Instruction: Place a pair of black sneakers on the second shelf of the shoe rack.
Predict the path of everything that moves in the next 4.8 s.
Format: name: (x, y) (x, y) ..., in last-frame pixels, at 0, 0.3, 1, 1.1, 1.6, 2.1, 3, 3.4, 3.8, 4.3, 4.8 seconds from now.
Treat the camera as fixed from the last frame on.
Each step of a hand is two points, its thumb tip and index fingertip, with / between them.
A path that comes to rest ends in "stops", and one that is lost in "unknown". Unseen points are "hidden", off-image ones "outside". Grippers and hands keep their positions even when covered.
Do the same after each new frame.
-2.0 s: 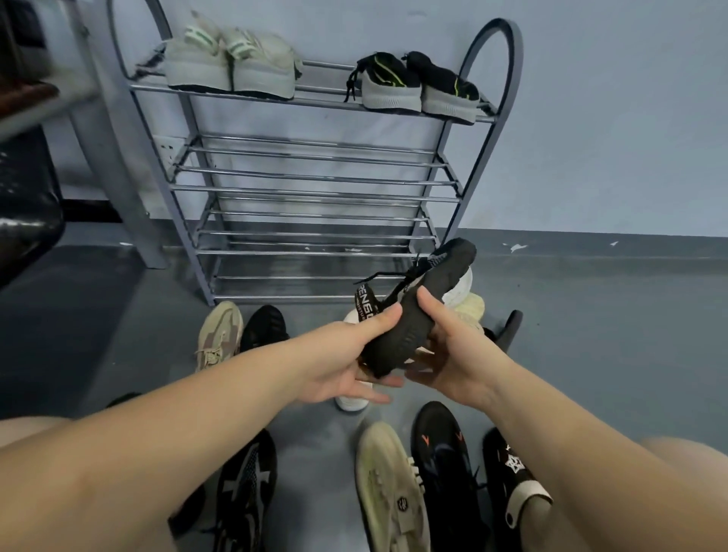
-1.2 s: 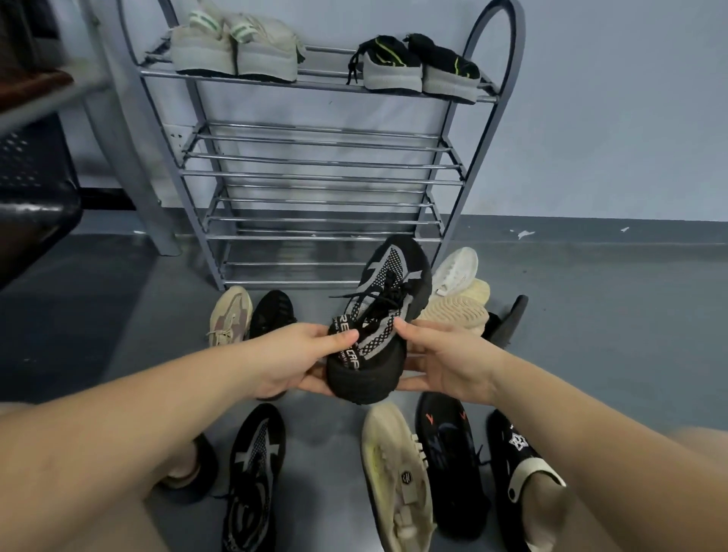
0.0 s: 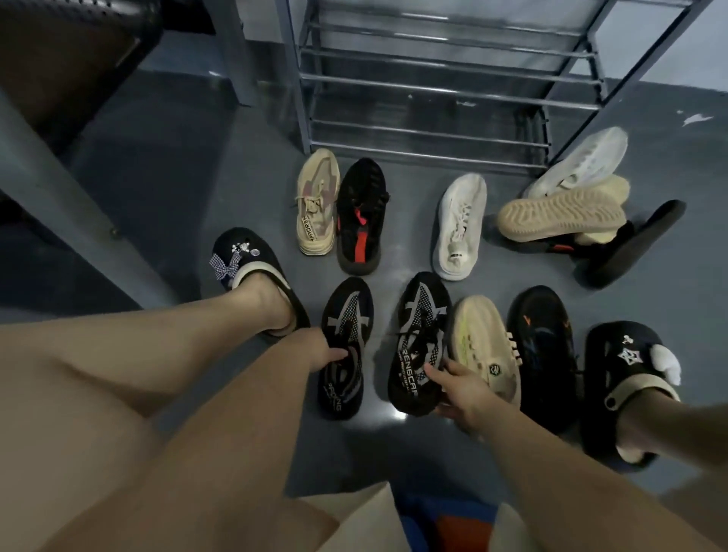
black and gray knit sneaker: (420, 341) (402, 346) (402, 342) (401, 344) (408, 343) (413, 333) (434, 320) (462, 292) (488, 269) (525, 208) outside
black and gray knit sneaker: (345, 347) (347, 344) (350, 342) (350, 343) (354, 341) (359, 337) (368, 318) (384, 283) (403, 257) (429, 191) outside
left hand: (351, 346)/(330, 344) (354, 350)/(335, 360) (371, 371)/(344, 376) (372, 383)/(343, 379) (379, 375)/(374, 381) (394, 359)/(390, 374) (377, 321)/(376, 326) (387, 292)/(381, 292) (404, 272)/(396, 272) (426, 209)/(414, 207) (470, 32)/(448, 54)
right hand: (422, 366)/(422, 357) (405, 372)/(403, 363) (394, 375)/(400, 371) (383, 388)/(394, 372) (405, 380)/(413, 377) (417, 353)/(408, 360) (434, 328)/(419, 332) (450, 312)/(447, 305) (470, 296)/(464, 289) (494, 241)/(487, 231) (571, 49)/(559, 57)

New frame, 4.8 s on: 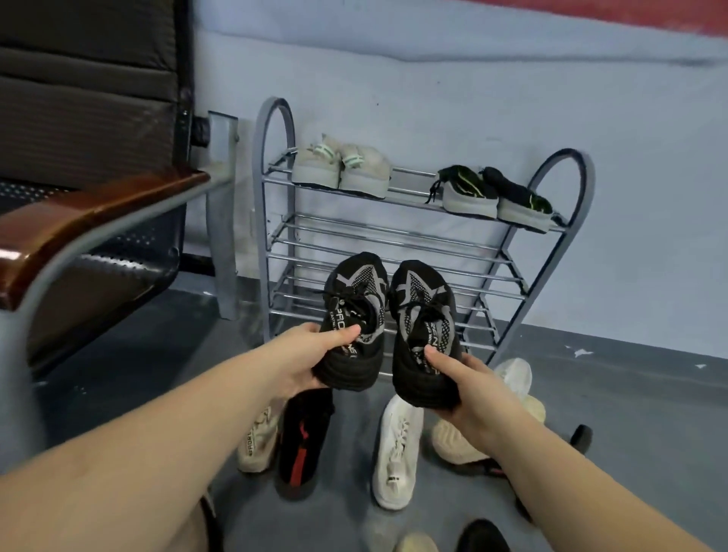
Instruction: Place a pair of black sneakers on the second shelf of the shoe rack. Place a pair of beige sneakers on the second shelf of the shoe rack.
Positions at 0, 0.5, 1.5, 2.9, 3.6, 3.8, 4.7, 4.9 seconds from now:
black and gray knit sneaker: (424, 332) (403, 296) (376, 261) (350, 240) (352, 249) stops
black and gray knit sneaker: (353, 321) (351, 286) (334, 253) (311, 233) (312, 243) stops
left hand: (361, 332)/(355, 335) (358, 291)/(362, 300) (345, 259)/(316, 261) (314, 258)/(286, 247) (365, 407)/(365, 355) (370, 449)/(371, 392) (430, 475)/(426, 428) (443, 445)/(440, 407)
right hand: (420, 349)/(421, 346) (401, 302)/(401, 304) (373, 277)/(378, 258) (349, 264)/(377, 250) (389, 419)/(399, 378) (398, 467)/(402, 420) (475, 497)/(495, 460) (486, 446)/(505, 417)

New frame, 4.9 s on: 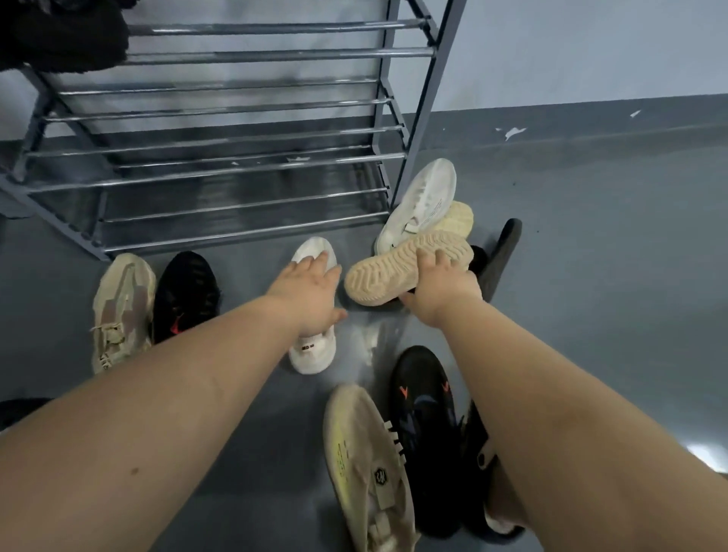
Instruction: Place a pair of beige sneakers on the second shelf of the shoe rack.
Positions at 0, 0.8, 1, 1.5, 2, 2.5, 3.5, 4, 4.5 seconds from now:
beige sneaker with yellow accent: (407, 267) (412, 265) (414, 264) (370, 276) (239, 353) (202, 421) (334, 449) (457, 451) (453, 445)
left hand: (348, 306)/(339, 258) (370, 287)/(358, 266) (372, 290)/(369, 267) (340, 309)/(313, 263) (194, 373)/(221, 380) (212, 505)/(186, 442) (329, 507)/(328, 469) (372, 529)/(353, 526) (400, 525)/(387, 525)
right hand: (401, 288)/(423, 245) (385, 266)/(396, 287) (383, 255)/(399, 287) (343, 273)/(341, 289) (238, 351)/(234, 355) (211, 452)/(203, 441) (351, 496)/(343, 476) (469, 493)/(464, 467) (456, 494)/(462, 469)

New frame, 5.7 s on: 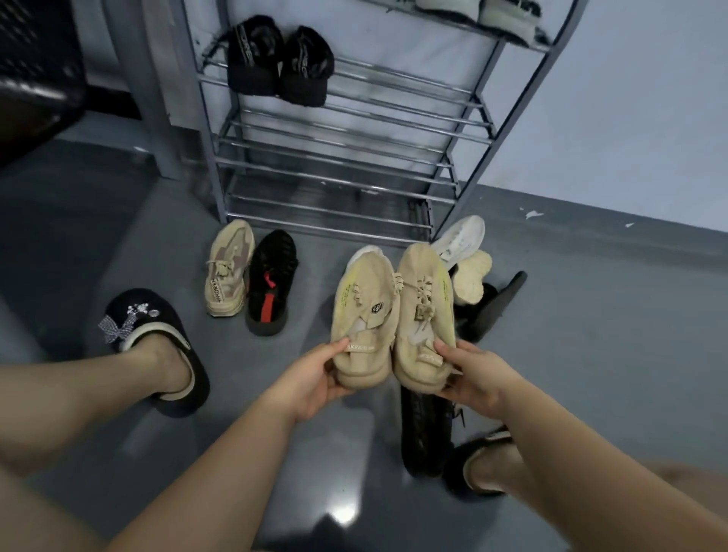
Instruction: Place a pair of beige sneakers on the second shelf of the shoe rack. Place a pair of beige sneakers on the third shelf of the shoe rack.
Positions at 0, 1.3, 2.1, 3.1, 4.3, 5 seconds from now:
beige sneaker with yellow accent: (424, 318) (453, 148) (446, 128) (441, 105) stops
beige sneaker with yellow accent: (364, 319) (401, 124) (404, 101) (401, 88) stops
left hand: (350, 340)/(360, 339) (382, 133)/(389, 148) (414, 114)/(403, 118) (399, 119)/(374, 100) (397, 202)/(395, 157) (419, 281)/(419, 241)
right hand: (431, 343)/(423, 337) (463, 146)/(458, 159) (455, 107)/(460, 135) (442, 128)/(459, 125) (422, 224)/(446, 175) (460, 294)/(471, 264)

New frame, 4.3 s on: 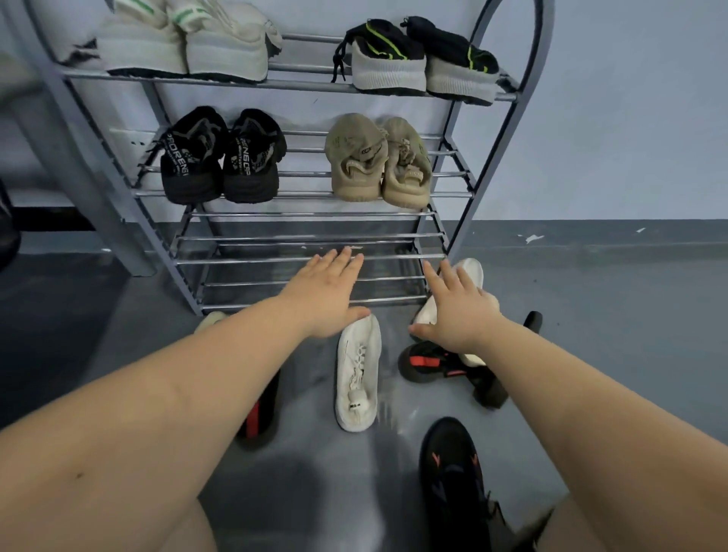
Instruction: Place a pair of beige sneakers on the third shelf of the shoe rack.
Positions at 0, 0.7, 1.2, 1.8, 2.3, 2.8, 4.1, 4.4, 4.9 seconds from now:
beige sneaker with pink and gray panels: (481, 321) (481, 321) (481, 321) (481, 321) (484, 331) (495, 329) (400, 313) (401, 306) (382, 327)
left hand: (372, 305)/(361, 248) (414, 395)/(408, 338) (429, 387)/(422, 346) (463, 349)/(444, 339) (469, 347)/(470, 345) (471, 342)/(472, 337) (382, 315)/(391, 338) (413, 355)/(383, 328) (366, 359)/(374, 358)
right hand: (407, 322)/(425, 256) (467, 399)/(475, 351) (481, 388)/(491, 362) (477, 349)/(497, 337) (473, 349)/(496, 346) (490, 330)/(503, 344) (405, 308)/(374, 326) (397, 313)/(378, 325) (379, 366)/(369, 369)

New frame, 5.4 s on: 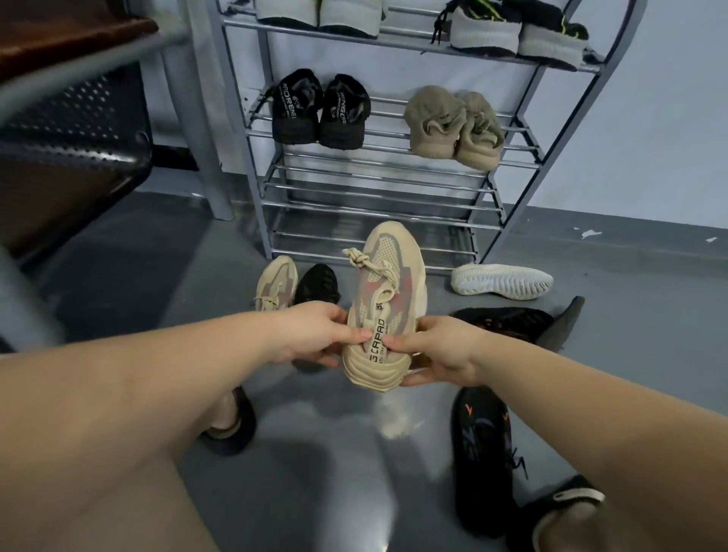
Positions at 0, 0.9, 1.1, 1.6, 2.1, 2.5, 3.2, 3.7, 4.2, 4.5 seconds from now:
beige sneaker with pink and gray panels: (384, 305) (314, 292) (317, 300) (323, 302) (354, 297) (408, 273) (380, 239) (340, 186) (332, 187) (331, 184)
beige sneaker with pink and gray panels: (275, 288) (273, 298) (275, 304) (276, 302) (292, 298) (348, 264) (327, 243) (300, 193) stops
left hand: (373, 335)/(370, 334) (284, 304)/(278, 306) (283, 325)/(260, 333) (271, 324)/(269, 327) (272, 323)/(278, 323) (332, 294)/(336, 299) (311, 269)/(315, 273) (284, 195)/(289, 201) (285, 191)/(284, 193) (300, 187)/(286, 192)
right hand: (381, 342)/(376, 338) (309, 317)/(314, 316) (311, 324)/(317, 321) (319, 324)/(324, 324) (354, 320)/(355, 318) (407, 298)/(404, 295) (381, 257)/(377, 258) (343, 194)/(343, 195) (334, 188)/(346, 190) (316, 205)/(339, 192)

